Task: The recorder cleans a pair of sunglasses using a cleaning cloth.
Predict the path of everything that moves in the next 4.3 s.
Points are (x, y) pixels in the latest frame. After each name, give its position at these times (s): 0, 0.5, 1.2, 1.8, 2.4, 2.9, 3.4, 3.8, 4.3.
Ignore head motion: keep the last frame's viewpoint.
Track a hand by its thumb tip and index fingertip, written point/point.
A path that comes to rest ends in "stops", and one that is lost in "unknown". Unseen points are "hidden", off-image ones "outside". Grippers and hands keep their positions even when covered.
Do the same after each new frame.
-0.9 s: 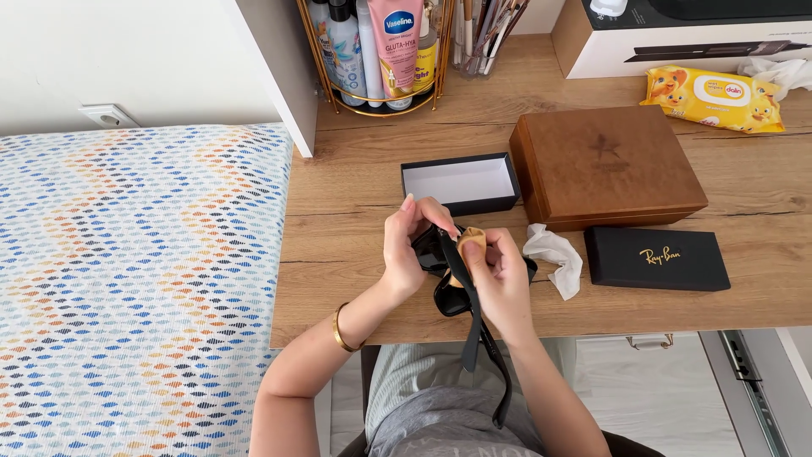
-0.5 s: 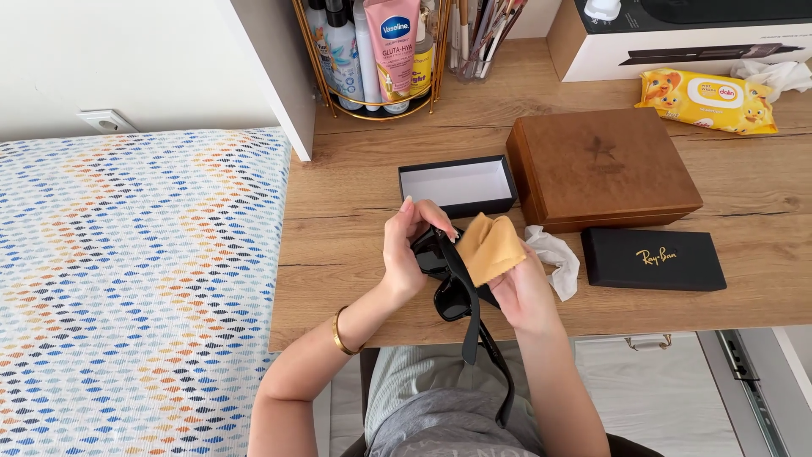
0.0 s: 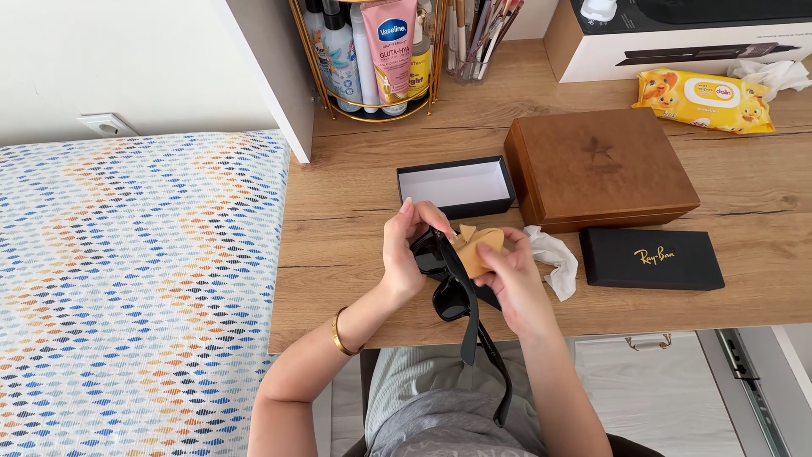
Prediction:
black sunglasses: (449, 281) (451, 282) (449, 284) (454, 293) (453, 296) (454, 298) (453, 296) (453, 299) (448, 285)
yellow cleaning cloth: (478, 250) (481, 254) (451, 272) (445, 294) (449, 303) (446, 306) (444, 301) (452, 298) (466, 283)
left hand: (402, 204)/(441, 236) (406, 205)/(444, 239) (407, 203)/(440, 238) (433, 210)/(459, 251) (436, 207)/(459, 246) (439, 210)/(462, 251) (440, 209)/(462, 249) (439, 209)/(461, 248) (415, 199)/(445, 235)
right hand: (487, 244)/(495, 230) (492, 246)/(497, 241) (446, 270)/(459, 257) (443, 277)/(440, 279) (450, 281)/(449, 285) (442, 282)/(441, 282) (452, 278)/(453, 287) (461, 267)/(454, 282) (497, 277)/(469, 285)

